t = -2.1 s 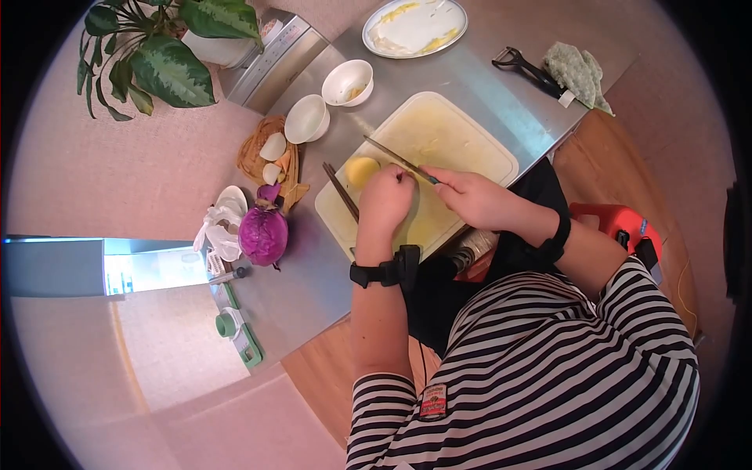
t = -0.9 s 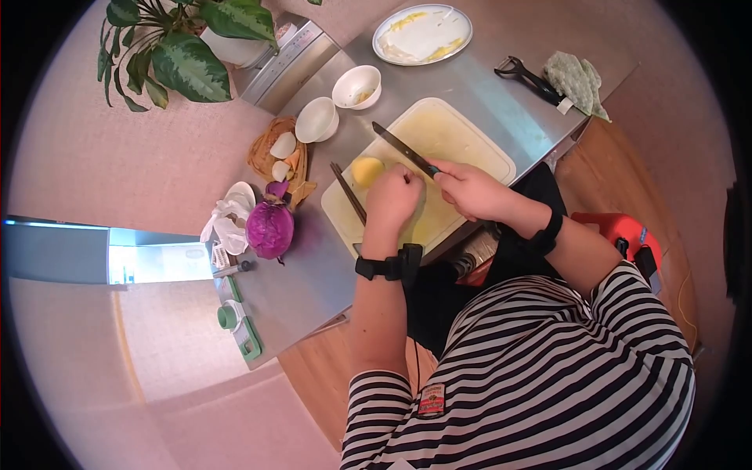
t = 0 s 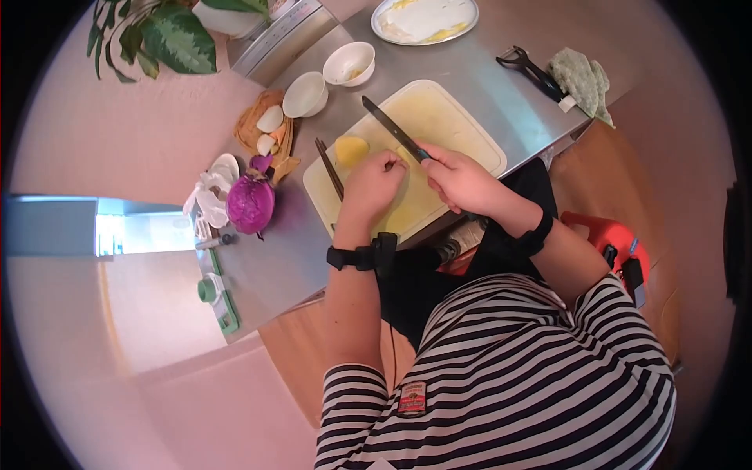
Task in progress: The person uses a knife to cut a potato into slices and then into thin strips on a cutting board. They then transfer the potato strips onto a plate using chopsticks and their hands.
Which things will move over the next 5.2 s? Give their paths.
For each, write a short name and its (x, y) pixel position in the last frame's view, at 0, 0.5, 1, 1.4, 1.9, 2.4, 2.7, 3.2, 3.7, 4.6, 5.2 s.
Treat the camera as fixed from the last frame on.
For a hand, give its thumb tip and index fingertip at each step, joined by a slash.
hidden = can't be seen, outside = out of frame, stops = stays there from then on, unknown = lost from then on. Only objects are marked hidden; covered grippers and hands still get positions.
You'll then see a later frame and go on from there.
dark kitchen knife with teal handle: (407, 141) (401, 149) (401, 146) (399, 147) (400, 147) (397, 148) (397, 148) (385, 151) (394, 148) (395, 147) (402, 141)
right hand: (427, 165)/(410, 146) (421, 171)/(410, 154) (418, 167)/(406, 148) (420, 169)/(407, 150) (420, 169)/(408, 150) (419, 173)/(407, 152) (419, 173)/(410, 151) (405, 169)/(395, 143) (414, 167)/(404, 144) (420, 169)/(410, 147) (424, 163)/(411, 144)

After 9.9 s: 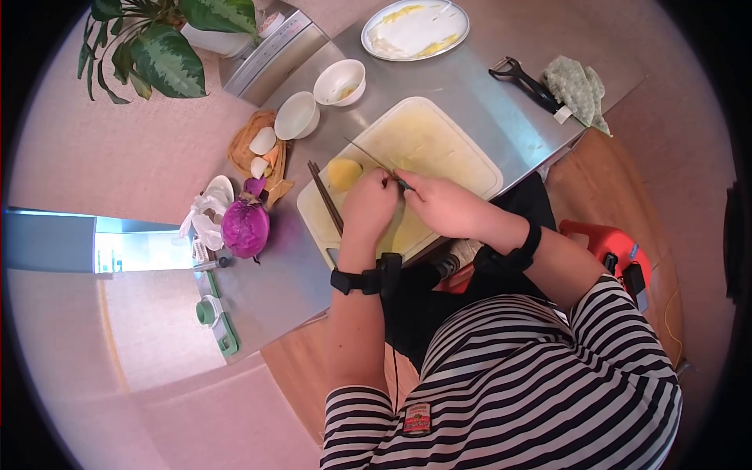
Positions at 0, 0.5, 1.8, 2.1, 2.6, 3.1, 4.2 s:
dark kitchen knife with teal handle: (385, 168) (392, 169) (401, 154) (403, 163) (410, 194) (412, 203) (433, 162)
left hand: (391, 180)/(388, 184) (390, 180)/(388, 183) (384, 186)/(381, 187) (371, 189)/(364, 191) (402, 200)/(386, 195) (401, 187)/(387, 188) (402, 186)/(386, 185)
right hand: (408, 193)/(398, 172) (415, 190)/(400, 174) (428, 182)/(413, 162) (432, 197)/(431, 175) (446, 223)/(440, 201) (446, 226)/(439, 205) (457, 184)/(456, 178)

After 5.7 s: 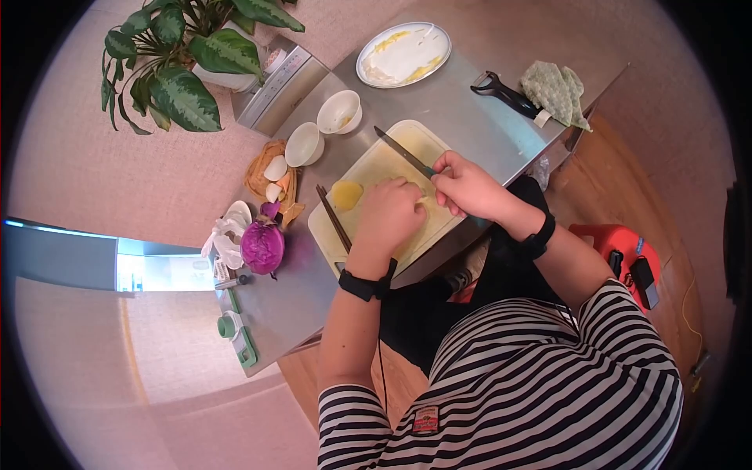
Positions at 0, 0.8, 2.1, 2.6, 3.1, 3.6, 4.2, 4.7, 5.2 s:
left hand: (415, 206)/(414, 200) (405, 204)/(401, 201) (406, 205)/(402, 203) (406, 205)/(402, 201) (406, 204)/(402, 202) (404, 204)/(402, 204) (397, 202)/(396, 203) (401, 200)/(401, 201) (405, 201)/(405, 201)

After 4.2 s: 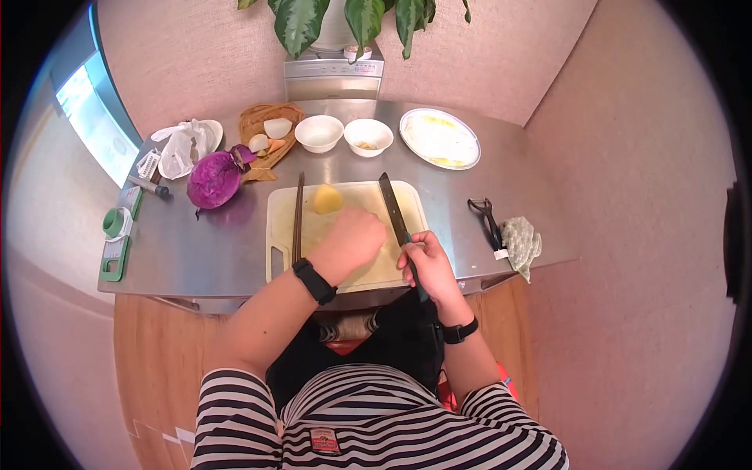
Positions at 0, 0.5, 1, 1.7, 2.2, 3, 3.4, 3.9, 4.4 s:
bunch of thin potato strips: hidden hidden hidden (394, 220) (446, 168) (456, 164) stops
left hand: (371, 238)/(367, 238) (373, 239)/(371, 240) (375, 242)/(374, 242) (386, 219)/(385, 217) (443, 165)/(438, 162) (461, 160)/(452, 156) (459, 158)/(451, 156) (447, 159)/(440, 154) (368, 239)/(362, 238)

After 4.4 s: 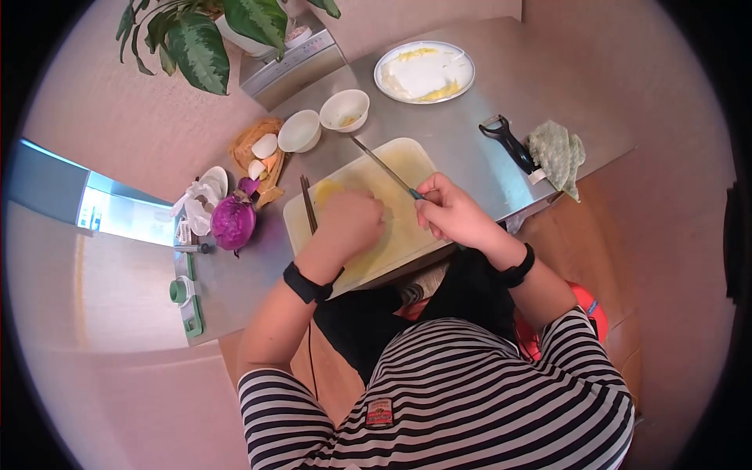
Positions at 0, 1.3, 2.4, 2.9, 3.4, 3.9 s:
dark kitchen knife with teal handle: (399, 180) (407, 171) (415, 176) (416, 175) (414, 179) (412, 182)
left hand: (375, 220)/(371, 220) (421, 90)/(416, 91) (460, 84)/(453, 83) (458, 81)/(446, 82) (452, 88)/(444, 87) (448, 84)/(438, 86)

